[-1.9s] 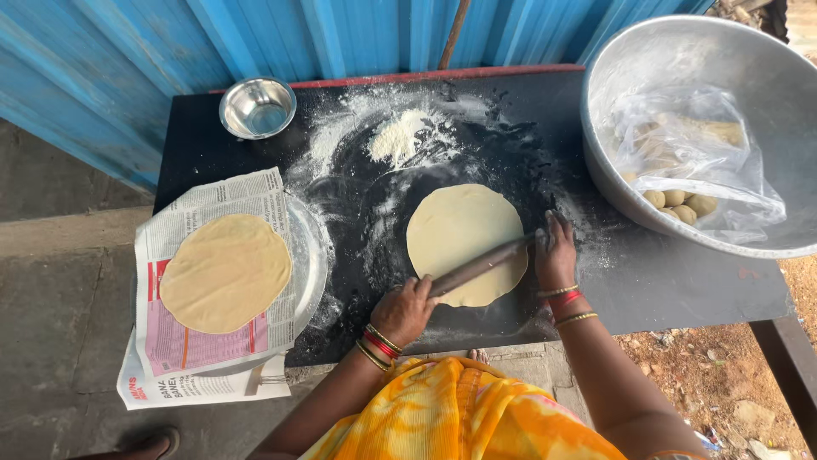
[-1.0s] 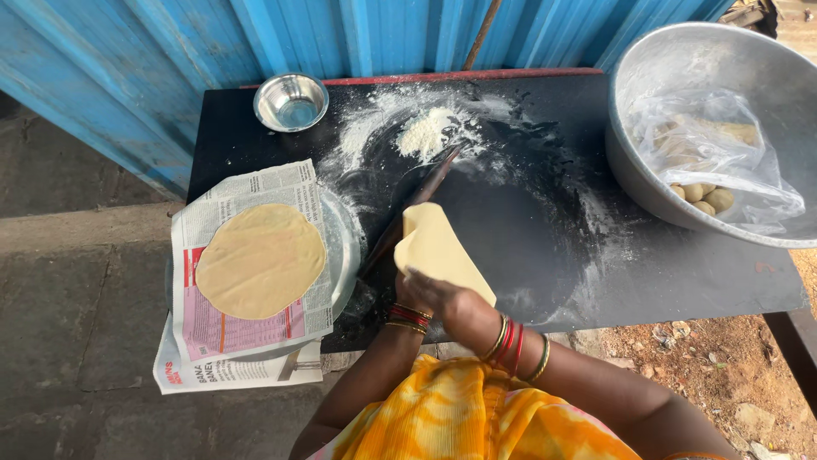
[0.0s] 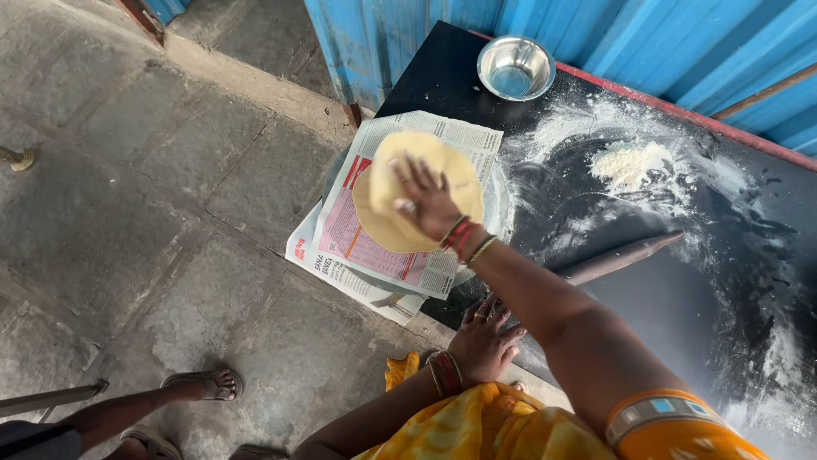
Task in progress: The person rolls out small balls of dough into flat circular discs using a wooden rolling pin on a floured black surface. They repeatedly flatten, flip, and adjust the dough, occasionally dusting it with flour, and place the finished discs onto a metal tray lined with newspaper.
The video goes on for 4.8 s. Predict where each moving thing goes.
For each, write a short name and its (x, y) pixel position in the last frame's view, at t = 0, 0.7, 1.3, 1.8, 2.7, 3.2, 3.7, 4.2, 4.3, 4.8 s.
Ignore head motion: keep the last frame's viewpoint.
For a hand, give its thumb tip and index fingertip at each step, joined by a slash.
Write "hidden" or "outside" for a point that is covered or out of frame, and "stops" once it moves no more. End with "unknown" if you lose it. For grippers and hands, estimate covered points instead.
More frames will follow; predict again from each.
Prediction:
wooden rolling pin: (594, 268) (627, 287) (634, 292) (604, 262) (556, 208) (555, 220) (556, 224) (553, 225) (554, 219) (555, 213)
large flat dough disc: (428, 181) (405, 205) stops
small piece of dough: hidden hidden hidden hidden (568, 264) (568, 264) (568, 264) (594, 209) (589, 192) (594, 200)
left hand: (514, 350)/(523, 322) (526, 313)/(533, 295) (539, 323)/(529, 299) (529, 311)/(515, 300) (524, 289)/(509, 277) (520, 296)/(507, 284) stops
right hand: (396, 201)/(398, 164) (765, 331)/(775, 312) outside outside (568, 160)/(603, 127) (587, 217)/(626, 191) (586, 241)/(588, 221) (571, 221)/(569, 205) (567, 206)/(573, 188) (547, 201)/(567, 165)

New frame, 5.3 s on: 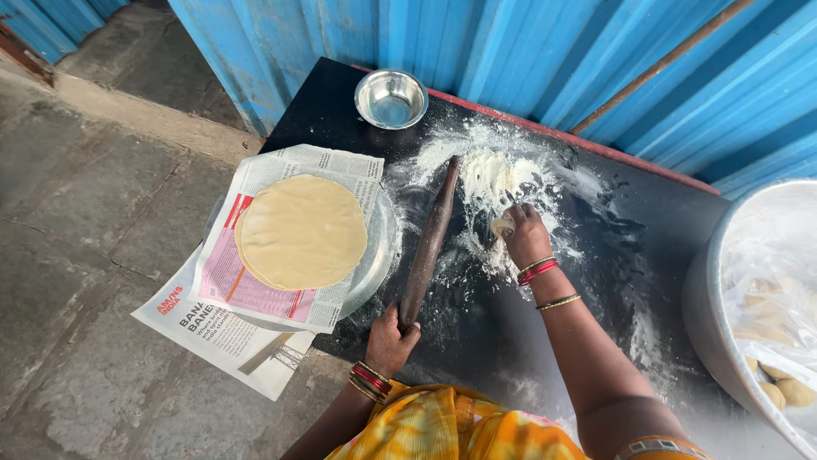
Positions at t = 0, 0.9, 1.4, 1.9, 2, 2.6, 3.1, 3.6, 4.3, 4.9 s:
wooden rolling pin: (429, 245) (429, 248) (431, 249) (494, 348) (498, 328) (508, 331) (511, 331) (507, 319) (523, 311) (523, 299)
small piece of dough: (503, 225) (528, 231) (510, 265) (515, 334) stops
left hand: (418, 325)/(408, 309) (416, 326)/(405, 311) (423, 326)/(406, 320) (458, 345)/(438, 330) (465, 309)/(446, 296) (475, 304)/(457, 292) (481, 303)/(463, 291) (475, 313)/(457, 304) (501, 285)/(487, 256) (498, 257)/(479, 244)
right hand: (497, 234)/(505, 217) (530, 233)/(525, 219) (511, 292)/(504, 263) (551, 330)/(556, 332) (552, 311)/(560, 304) (554, 308)/(565, 281) (556, 316)/(567, 292) (516, 339)/(535, 291) (574, 312)/(596, 289) (570, 293)/(589, 271)

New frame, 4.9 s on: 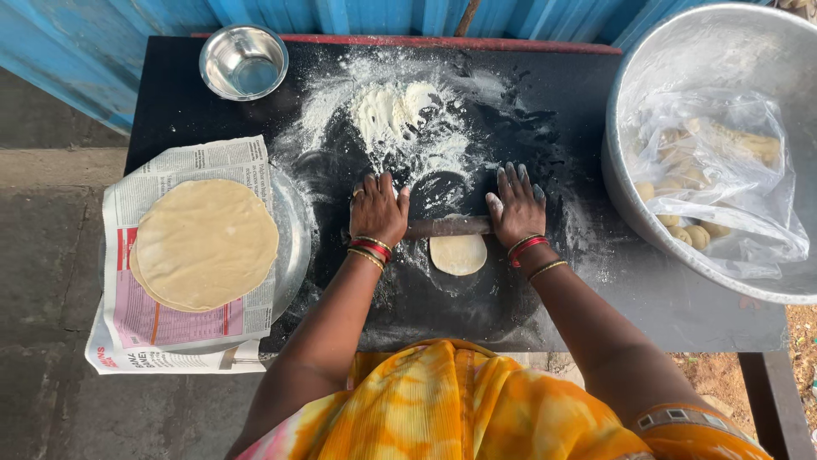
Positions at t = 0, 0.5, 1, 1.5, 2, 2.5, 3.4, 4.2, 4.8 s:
wooden rolling pin: (447, 226) (433, 250) (317, 228) (318, 226) (317, 221) (418, 268) (438, 206) (394, 210) (441, 231)
small piece of dough: (458, 248) (458, 248) (458, 248) (459, 205) (426, 229) (462, 250) (462, 250) (457, 244) (450, 248)
left hand: (406, 197)/(386, 190) (397, 288)/(382, 282) (327, 284)/(331, 295) (326, 284)/(331, 293) (324, 280)/(329, 290) (389, 319)/(375, 311) (391, 183)/(373, 181) (382, 263)/(368, 265) (401, 200)/(383, 197)
right hand: (489, 203)/(501, 175) (471, 197)/(493, 174) (414, 232)/(403, 214) (454, 206)/(457, 186) (413, 261)/(406, 245) (494, 253)/(501, 235) (472, 156)/(477, 135) (416, 261)/(432, 215) (481, 200)/(492, 171)

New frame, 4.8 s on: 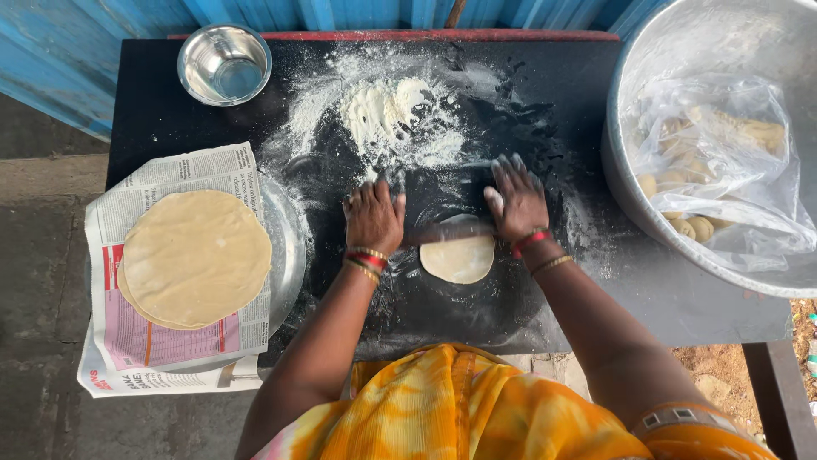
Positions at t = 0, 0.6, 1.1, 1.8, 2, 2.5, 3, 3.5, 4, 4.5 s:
wooden rolling pin: (446, 233) (447, 240) (400, 237) (319, 235) (315, 235) (311, 243) (362, 242) (445, 281) (449, 271) (451, 297)
small piece of dough: (457, 249) (457, 249) (457, 249) (437, 203) (407, 243) (363, 212) (457, 268) stops
left hand: (403, 203)/(385, 199) (408, 236)/(393, 233) (384, 289)/(375, 291) (324, 299)/(336, 306) (321, 300)/(333, 307) (319, 303)/(333, 308) (355, 303)/(353, 307) (406, 266)/(393, 246) (407, 261)/(390, 248) (419, 313)/(402, 292)
right hand: (486, 199)/(495, 168) (488, 216)/(492, 189) (465, 223)/(477, 194) (408, 230)/(409, 215) (393, 278)/(390, 261) (396, 205)/(399, 195) (441, 256)/(457, 221) (482, 258)/(497, 225) (481, 244)/(487, 212) (491, 272)/(495, 243)

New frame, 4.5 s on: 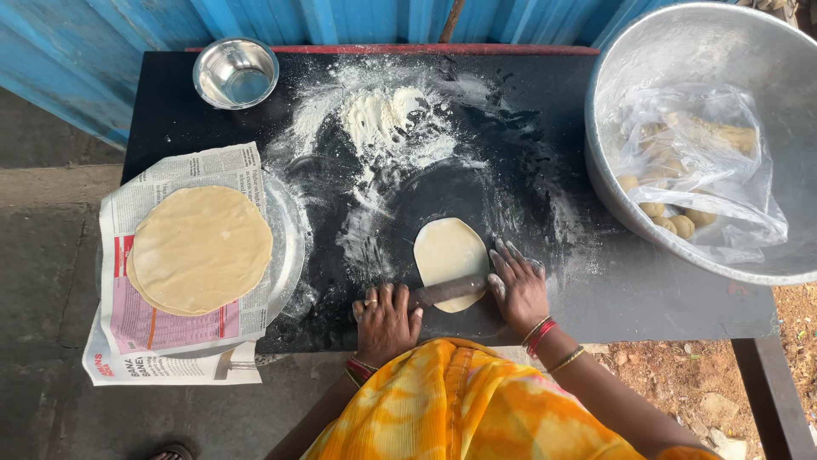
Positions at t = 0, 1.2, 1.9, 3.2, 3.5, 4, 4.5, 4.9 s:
wooden rolling pin: (448, 290) (323, 229) (330, 226) (430, 203) (447, 271) (356, 228) (348, 228) (434, 270)
small piece of dough: (451, 263) (440, 269) (453, 197) (435, 235) (435, 235) (436, 248) (426, 191) (451, 250)
left hand: (417, 302)/(401, 283) (322, 285)/(330, 292) (331, 287)/(335, 297) (384, 186)/(369, 186) (416, 279)/(397, 268) (362, 284)/(355, 292) (354, 286)/(357, 299) (406, 310)/(390, 303)
right hand: (488, 269)/(492, 242) (411, 227)/(436, 199) (446, 182)/(456, 149) (459, 158)/(463, 135) (484, 247)/(483, 221) (437, 210)/(436, 195) (417, 191)/(424, 151) (456, 262)/(486, 227)

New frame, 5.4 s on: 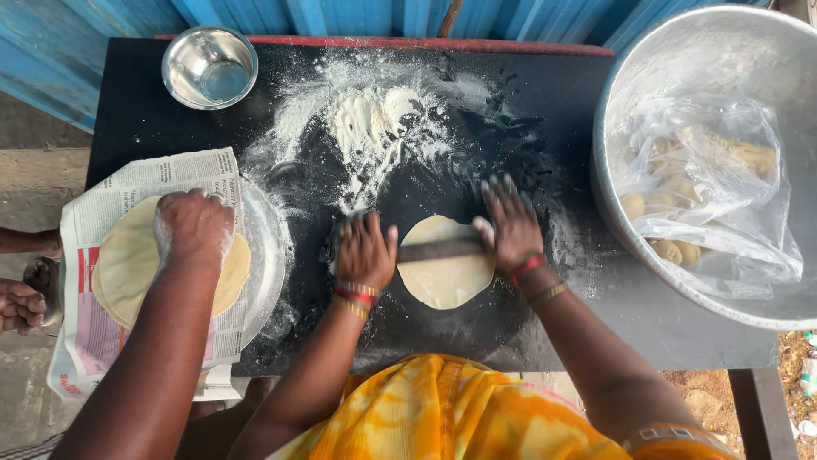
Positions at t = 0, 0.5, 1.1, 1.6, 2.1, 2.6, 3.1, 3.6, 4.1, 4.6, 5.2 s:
wooden rolling pin: (438, 250) (428, 236) (372, 249) (424, 327) (427, 290) (426, 279) (367, 254) (285, 245) (284, 245) (282, 246) (285, 239)
small piece of dough: (446, 262) (446, 262) (448, 274) (434, 284) (434, 284) (434, 284) (450, 276) (438, 291) (482, 195) (364, 262) (371, 236)
left hand: (393, 231)/(375, 224) (382, 221)/(364, 217) (356, 307)/(343, 297) (390, 350)/(381, 322) (383, 285)/(368, 266) (385, 285)/(373, 266) (341, 307)/(327, 300) (278, 316)/(284, 325) (276, 314)/(284, 322) stops
right hand: (476, 223)/(486, 187) (466, 196)/(474, 162) (418, 281)/(413, 230) (452, 295)/(486, 262) (476, 267)/(487, 235) (477, 269)/(487, 239) (487, 237)/(491, 231) (459, 284)/(449, 244) (449, 215)/(436, 186) (330, 319)/(310, 299) (317, 261)/(327, 212)

